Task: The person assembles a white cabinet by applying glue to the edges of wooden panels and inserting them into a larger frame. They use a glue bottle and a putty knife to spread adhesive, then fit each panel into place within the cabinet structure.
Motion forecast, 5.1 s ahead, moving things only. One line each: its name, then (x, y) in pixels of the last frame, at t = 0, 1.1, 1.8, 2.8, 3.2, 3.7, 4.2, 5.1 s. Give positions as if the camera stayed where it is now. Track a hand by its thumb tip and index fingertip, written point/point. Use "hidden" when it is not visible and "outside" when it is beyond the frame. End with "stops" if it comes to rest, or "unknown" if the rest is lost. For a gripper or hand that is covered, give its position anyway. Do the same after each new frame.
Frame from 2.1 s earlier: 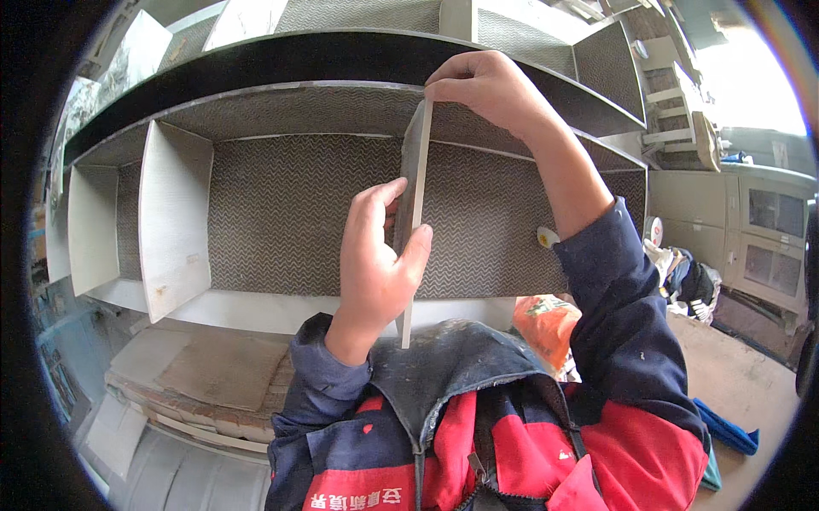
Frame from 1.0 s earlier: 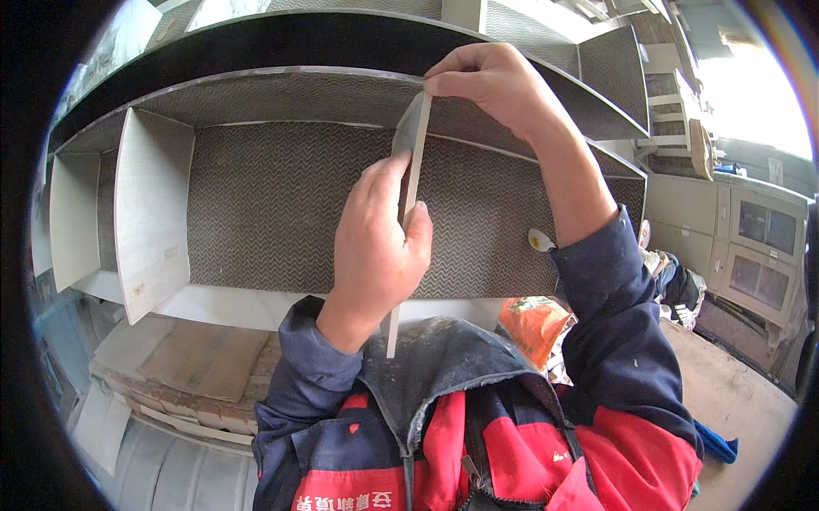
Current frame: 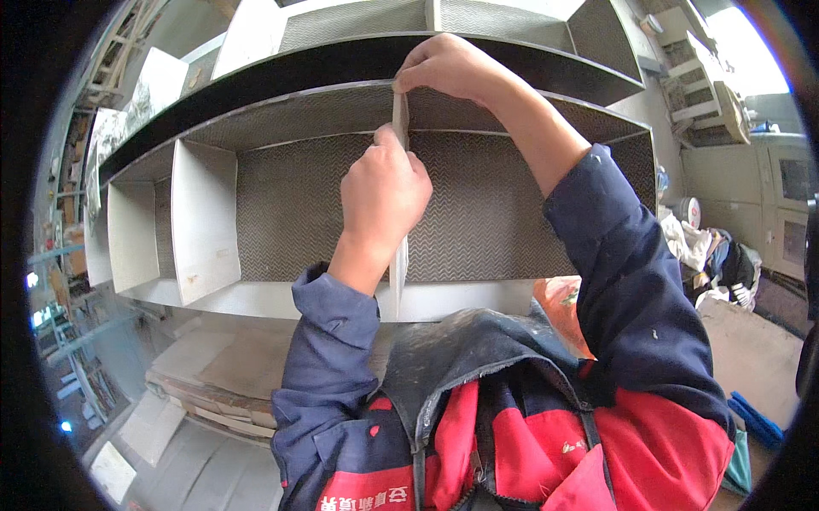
white divider panel: (401, 192) (396, 194) (397, 173) (408, 202) stops
mixing board with white adhesive: hidden hidden hidden (92, 197) (92, 197) (92, 197) (80, 198) (97, 252)
putty knife: hidden hidden hidden hidden (92, 205) (92, 205) (90, 206) (136, 326)
left hand: (407, 157)/(388, 146) (391, 227)/(369, 200) (401, 221)/(388, 215) (220, 390)/(213, 358) (106, 359)/(105, 334) (103, 225)/(110, 215) (91, 235)/(91, 213) (107, 318)/(106, 297)
right hand: (398, 88)/(402, 80) (385, 88)/(390, 77) (393, 81)/(401, 75) (417, 62)/(426, 65) outside/(450, 1) (102, 228)/(103, 215) (85, 273)/(82, 252) (151, 400)/(137, 366)

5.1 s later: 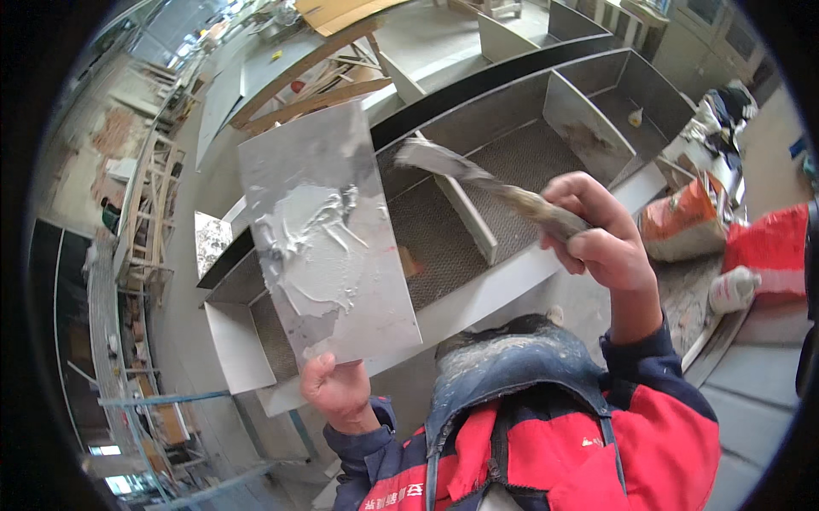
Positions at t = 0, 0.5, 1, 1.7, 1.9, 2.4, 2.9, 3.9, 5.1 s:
mixing board with white adhesive: (328, 236) (513, 220) (549, 205) (526, 191) (524, 184) (527, 180) (525, 179) (528, 183) (497, 209)
putty knife: (505, 194) (696, 164) (690, 173) (681, 152) (676, 145) (656, 148) (597, 136) (591, 116) (644, 105)
left hand: (321, 363)/(319, 329) (448, 328)/(453, 288) (527, 262)/(513, 238) (490, 229)/(485, 211) (485, 219)/(484, 199) (486, 209)/(485, 191) (485, 207)/(483, 189) (488, 209)/(488, 193) (512, 295)/(474, 266)
right hand: (572, 241)/(547, 196) (720, 193)/(706, 172) (688, 202)/(683, 184) (682, 172)/(675, 161) (679, 165)/(672, 154) (659, 166)/(652, 160) (599, 150)/(594, 147) (594, 122)/(593, 128) (644, 109)/(644, 115)

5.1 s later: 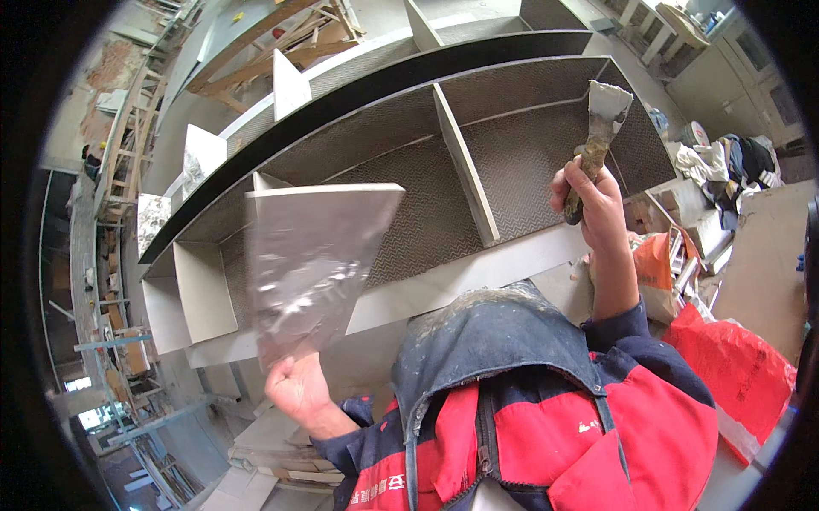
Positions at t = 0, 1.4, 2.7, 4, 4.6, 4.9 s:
mixing board with white adhesive: (314, 266) (333, 113) (342, 113) stops
putty knife: (592, 151) (379, 125) (365, 132) stops
small glue bottle with yellow label: (582, 153) (582, 153) (535, 103) (466, 81) stops
left hand: (285, 362)/(269, 325) (349, 163)/(340, 132) (378, 300)/(376, 276) (372, 297)/(372, 276) unknown
right hand: (571, 166)/(570, 173) (377, 114)/(375, 126) (537, 118)/(538, 110) (479, 89)/(483, 81) stops

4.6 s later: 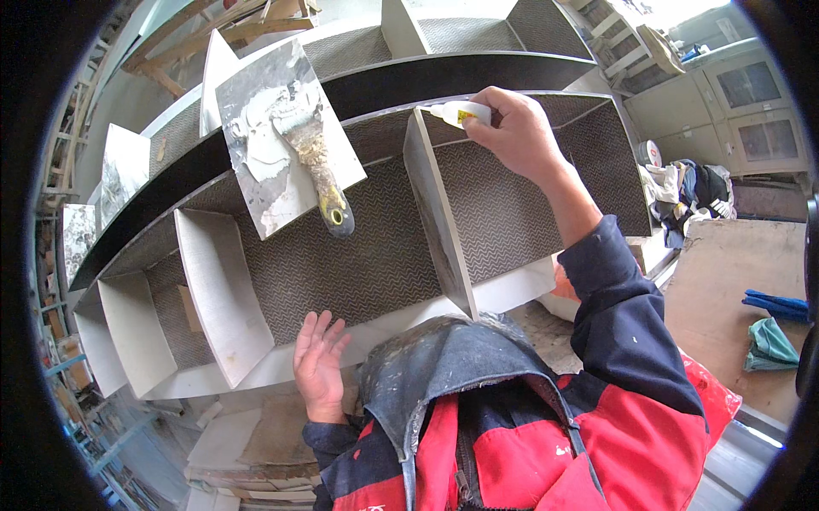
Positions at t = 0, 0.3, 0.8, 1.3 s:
putty knife: (320, 172) (320, 172) (320, 172) (297, 161)
small glue bottle with yellow label: (461, 114) (460, 114) (555, 168) (592, 326)
right hand: (466, 123)/(473, 110) (466, 120)/(470, 107) (553, 187)/(541, 167) (590, 340)/(591, 316)

